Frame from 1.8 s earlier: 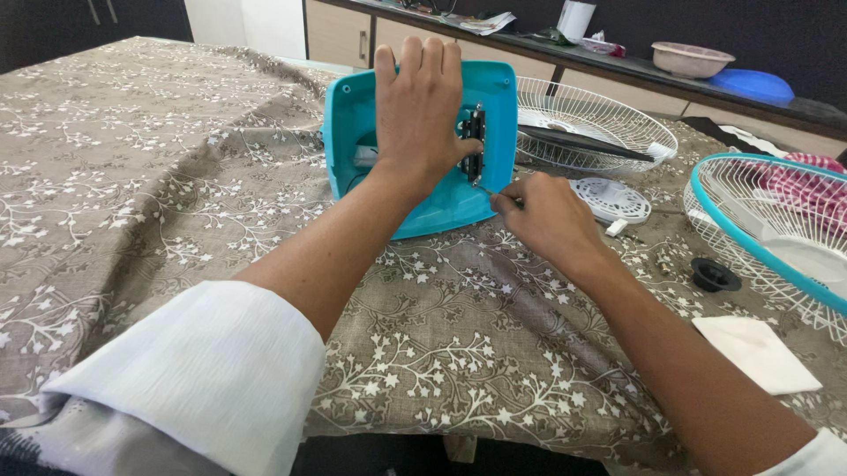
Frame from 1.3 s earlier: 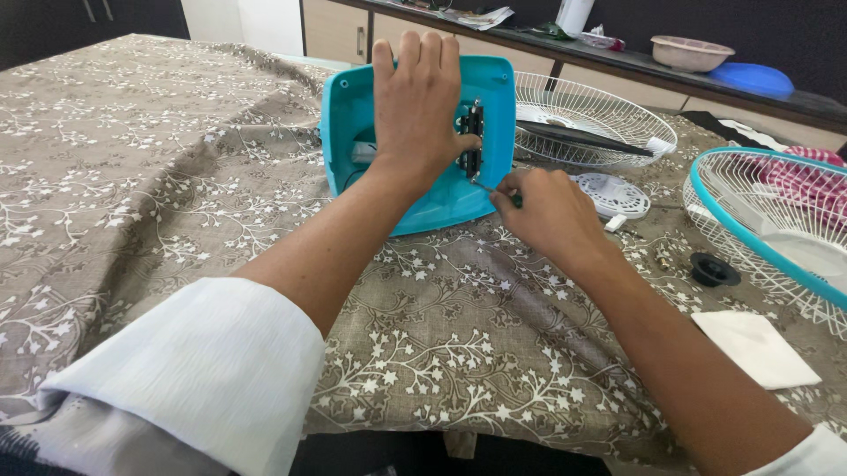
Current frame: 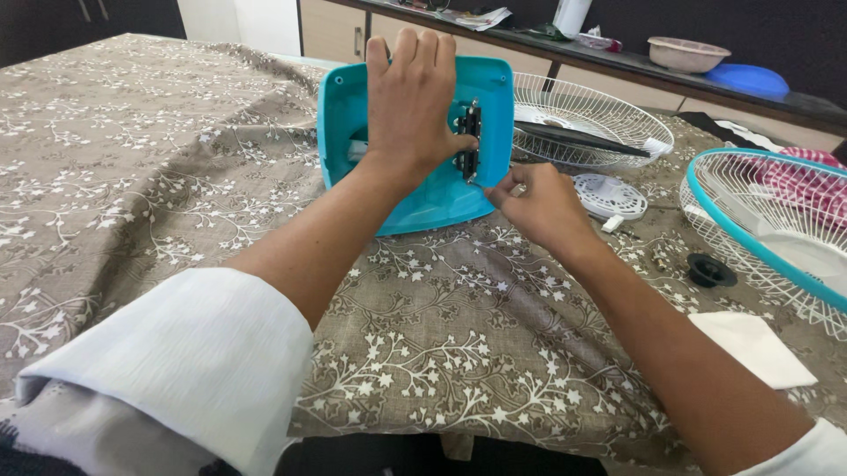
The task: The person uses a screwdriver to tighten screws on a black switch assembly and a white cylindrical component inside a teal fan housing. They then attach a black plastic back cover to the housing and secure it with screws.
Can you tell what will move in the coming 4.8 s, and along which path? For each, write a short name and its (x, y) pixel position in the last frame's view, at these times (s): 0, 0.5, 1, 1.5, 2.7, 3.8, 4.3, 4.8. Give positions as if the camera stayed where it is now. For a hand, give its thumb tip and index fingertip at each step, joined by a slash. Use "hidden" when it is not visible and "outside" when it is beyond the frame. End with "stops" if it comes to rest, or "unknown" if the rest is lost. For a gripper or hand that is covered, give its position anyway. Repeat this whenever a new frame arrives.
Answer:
teal fan base housing: (416, 145) (418, 147) (410, 147) (426, 141) (438, 139) (438, 143) (451, 146) (443, 148)
green-handled screwdriver: (503, 193) (505, 201) (508, 188) (527, 174) (408, 164) (453, 175) (451, 184) (471, 185)
white cylindrical capacitor: (357, 151) (357, 151) (357, 151) (357, 151) (388, 151) (432, 153) (430, 157) (415, 154)
left hand: (472, 144)/(444, 55) (436, 108)/(440, 31) (368, 66)/(332, 4) (352, 136)/(313, 81) (377, 154)/(366, 122) (377, 129)/(369, 116) (414, 172)/(422, 108) (399, 158)/(402, 122)
right hand: (489, 193)/(500, 199) (494, 211)/(510, 199) (492, 200)/(490, 196) (509, 184)/(504, 177) (415, 177)/(393, 137) (426, 171)/(422, 141) (422, 165)/(422, 135) (433, 164)/(428, 148)

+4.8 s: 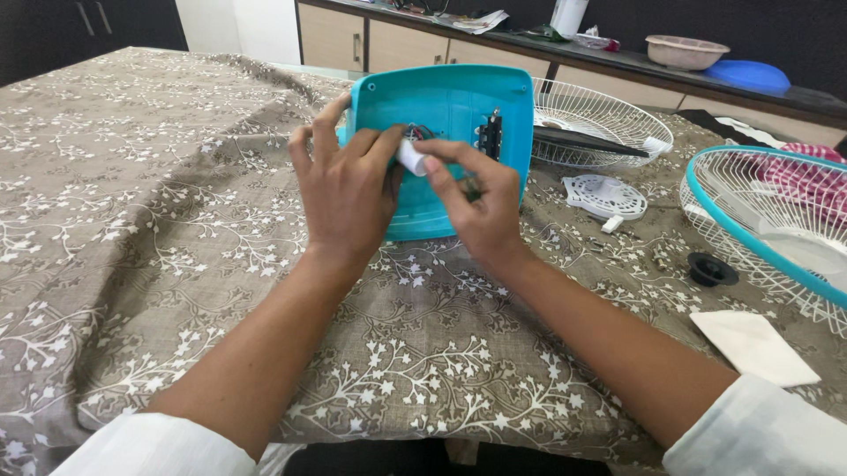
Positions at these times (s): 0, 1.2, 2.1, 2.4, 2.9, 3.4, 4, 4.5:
green-handled screwdriver: (470, 186) (467, 167) (445, 188) (437, 195) (477, 161) (487, 159) stops
white cylindrical capacitor: (413, 157) (426, 163) (423, 140) (406, 146) (405, 139) (418, 134) (424, 117) (411, 134)
left hand: (398, 161)/(400, 126) (433, 175)/(425, 142) (415, 161)/(411, 116) (405, 152)/(398, 131) (408, 153)/(400, 126) (422, 154)/(401, 92) (407, 141)/(334, 97) (430, 145)/(339, 93)
right hand: (432, 167)/(427, 150) (432, 168)/(432, 140) (415, 212)/(410, 171) (426, 192)/(416, 166) (434, 159)/(444, 150) (440, 151)/(432, 147) (448, 138)/(439, 136) (438, 145)/(432, 138)

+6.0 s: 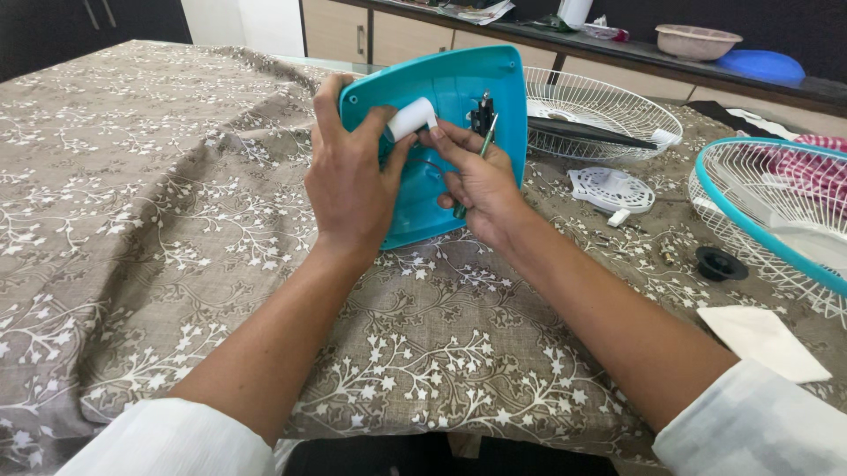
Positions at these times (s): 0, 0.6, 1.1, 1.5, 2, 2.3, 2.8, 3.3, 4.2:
green-handled screwdriver: (486, 147) (513, 135) (576, 154) (559, 170) (552, 171) (553, 170) (556, 120) (495, 140) (500, 139)
small metal screw: hidden hidden hidden hidden hidden hidden (503, 106) (437, 131) (440, 127)
right hand: (439, 130)/(431, 128) (469, 103)/(465, 131) (561, 177)/(557, 170) (548, 193)/(543, 185) (544, 195)/(537, 184) (544, 190)/(540, 183) (508, 111)/(509, 97) (444, 139)/(440, 130) (446, 129)/(445, 124)

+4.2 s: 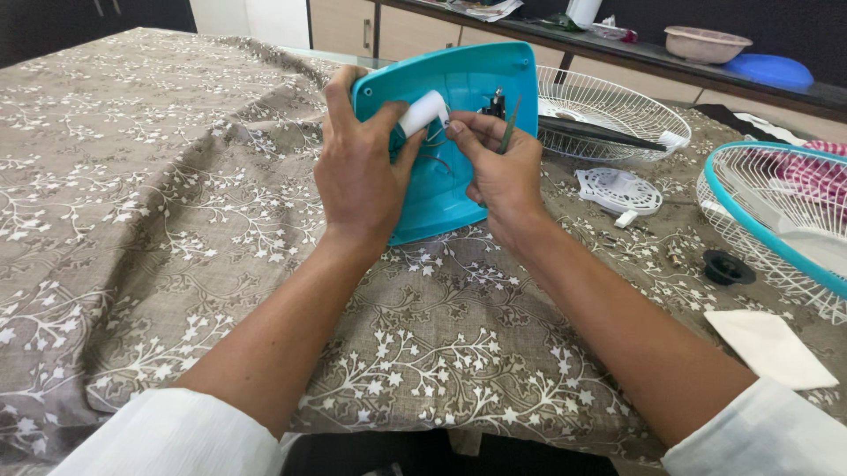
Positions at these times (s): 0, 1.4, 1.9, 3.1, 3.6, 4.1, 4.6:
left hand: (421, 136)/(404, 111) (425, 133)/(395, 121) (436, 132)/(393, 134) stops
right hand: (453, 125)/(452, 120) (449, 128)/(446, 122) (450, 127)/(446, 122) (495, 143)/(488, 119) (492, 142)/(492, 125) (487, 143)/(485, 124) (479, 135)/(480, 121)

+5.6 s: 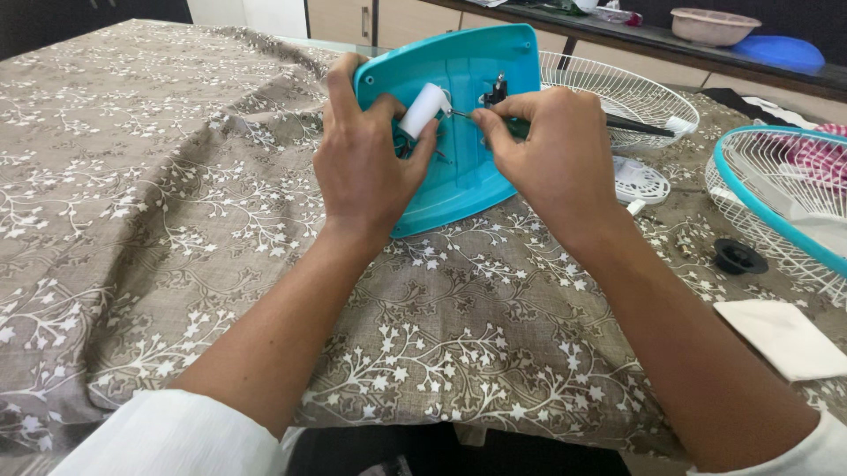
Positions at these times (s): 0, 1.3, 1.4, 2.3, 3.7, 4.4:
left hand: (432, 123)/(397, 122) (430, 125)/(396, 122) (430, 125)/(396, 121) (430, 124)/(394, 114) (434, 120)/(398, 104) (432, 122)/(399, 106)
right hand: (476, 115)/(485, 108) (486, 132)/(495, 119) (487, 131)/(495, 117) (475, 127)/(488, 113) (478, 114)/(488, 134) (471, 130)/(486, 114)

